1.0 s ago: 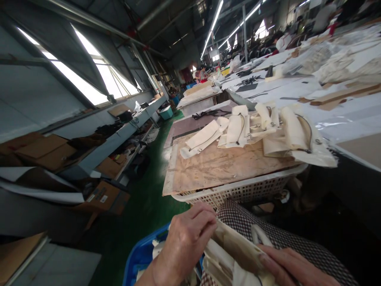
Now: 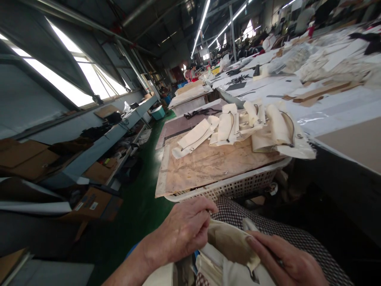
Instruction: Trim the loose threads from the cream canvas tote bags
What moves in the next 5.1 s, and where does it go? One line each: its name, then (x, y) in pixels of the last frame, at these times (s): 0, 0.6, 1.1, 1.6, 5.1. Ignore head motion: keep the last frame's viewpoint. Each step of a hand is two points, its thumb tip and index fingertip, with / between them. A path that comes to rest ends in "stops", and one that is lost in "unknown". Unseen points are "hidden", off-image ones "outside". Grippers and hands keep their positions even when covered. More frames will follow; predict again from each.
cream canvas tote bag: (229, 258) (232, 266) (233, 264) (232, 262) (223, 261)
left hand: (204, 222)/(213, 232) (205, 236)/(211, 248) (203, 223)/(208, 230) (205, 226)/(204, 229) unknown

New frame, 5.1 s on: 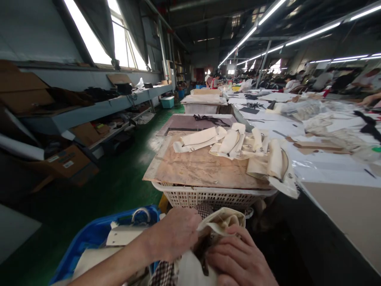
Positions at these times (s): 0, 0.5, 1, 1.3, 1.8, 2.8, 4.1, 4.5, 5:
cream canvas tote bag: (205, 250) (200, 270) (201, 257) (199, 250) (203, 249) (203, 245) (208, 249) (211, 252) (208, 254)
right hand: (218, 282)/(208, 265) (223, 256)/(216, 249) (217, 229)/(220, 237) (219, 225)/(219, 230) (230, 230)/(227, 236) (229, 222)/(226, 228) (229, 224)/(226, 226) (228, 227)/(225, 228) (224, 226)/(221, 228)

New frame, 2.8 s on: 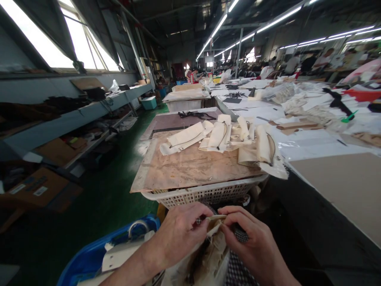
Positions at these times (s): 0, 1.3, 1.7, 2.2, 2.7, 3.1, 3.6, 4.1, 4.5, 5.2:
cream canvas tote bag: (202, 258) (209, 260) (212, 263) (210, 265) (211, 256) (210, 261) (202, 272) outside outside (196, 279)
left hand: (206, 220)/(215, 224) (214, 229)/(216, 232) (212, 234)/(217, 235) (213, 229)/(213, 233) (215, 219)/(210, 232) (215, 222)/(212, 233) (207, 233)/(211, 208) outside/(172, 284) (174, 283)/(177, 276) (193, 245)/(196, 252)
right hand: (227, 224)/(225, 232) (228, 225)/(225, 228) (227, 228)/(224, 230) (223, 228)/(220, 232) (235, 218)/(240, 219) (219, 237)/(213, 221) (218, 225)/(211, 228) (221, 225)/(213, 222) (221, 222)/(216, 219) (215, 228)/(208, 229)

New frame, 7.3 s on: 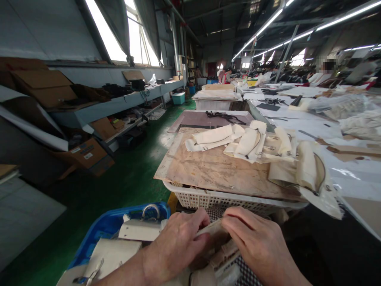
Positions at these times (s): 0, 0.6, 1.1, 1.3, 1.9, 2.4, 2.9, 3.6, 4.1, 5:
cream canvas tote bag: (211, 261) (215, 267) (208, 267) (193, 255) (202, 232) (206, 233) (208, 235) (210, 238) (212, 237) (211, 244)
left hand: (200, 234)/(206, 232) (202, 239)/(208, 237) (205, 236)/(205, 233) (203, 225)/(198, 219) (206, 208)/(205, 207) (205, 202)/(201, 211) (202, 205)/(203, 213) (204, 204)/(206, 212) (210, 206)/(208, 216) (207, 212)/(206, 223)
right hand: (231, 222)/(224, 230) (233, 223)/(226, 233) (229, 227)/(223, 229) (223, 220)/(215, 220) (220, 205)/(227, 220) (222, 208)/(219, 221) (221, 210)/(215, 218) (225, 213)/(218, 221) (224, 212)/(216, 219) (225, 215)/(217, 222)

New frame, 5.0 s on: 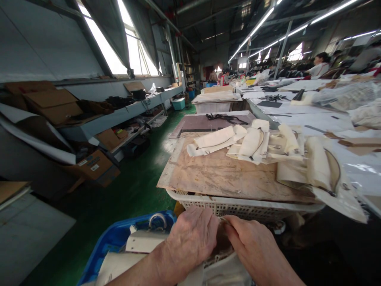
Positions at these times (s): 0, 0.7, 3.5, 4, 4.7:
cream canvas tote bag: (219, 261) (221, 261) outside outside outside
left hand: (212, 224)/(211, 235) (206, 217)/(210, 232) (226, 283)/outside outside/(221, 275) outside
right hand: (233, 225)/(224, 233) (230, 227)/(211, 217) outside outside outside

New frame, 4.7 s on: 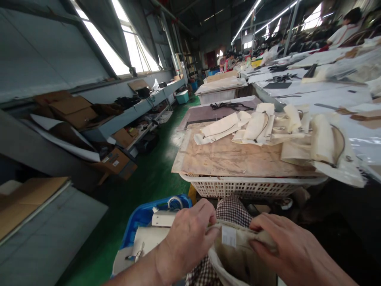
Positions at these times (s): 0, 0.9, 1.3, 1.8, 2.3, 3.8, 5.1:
cream canvas tote bag: (241, 258) (242, 255) (246, 257) (248, 261) (251, 260) (243, 255) (230, 226)
left hand: (209, 227)/(212, 229) (213, 231)/(215, 235) (212, 227)/(219, 240) (233, 237)/(223, 236) (238, 234)/(236, 250) (224, 227)/(227, 210) (214, 199)/(217, 205)
right hand: (260, 239)/(254, 238) (255, 232)/(254, 237) (258, 234)/(249, 228) (256, 237)/(251, 233) (256, 235)/(249, 232) (243, 225)/(247, 243) (241, 216)/(241, 225)

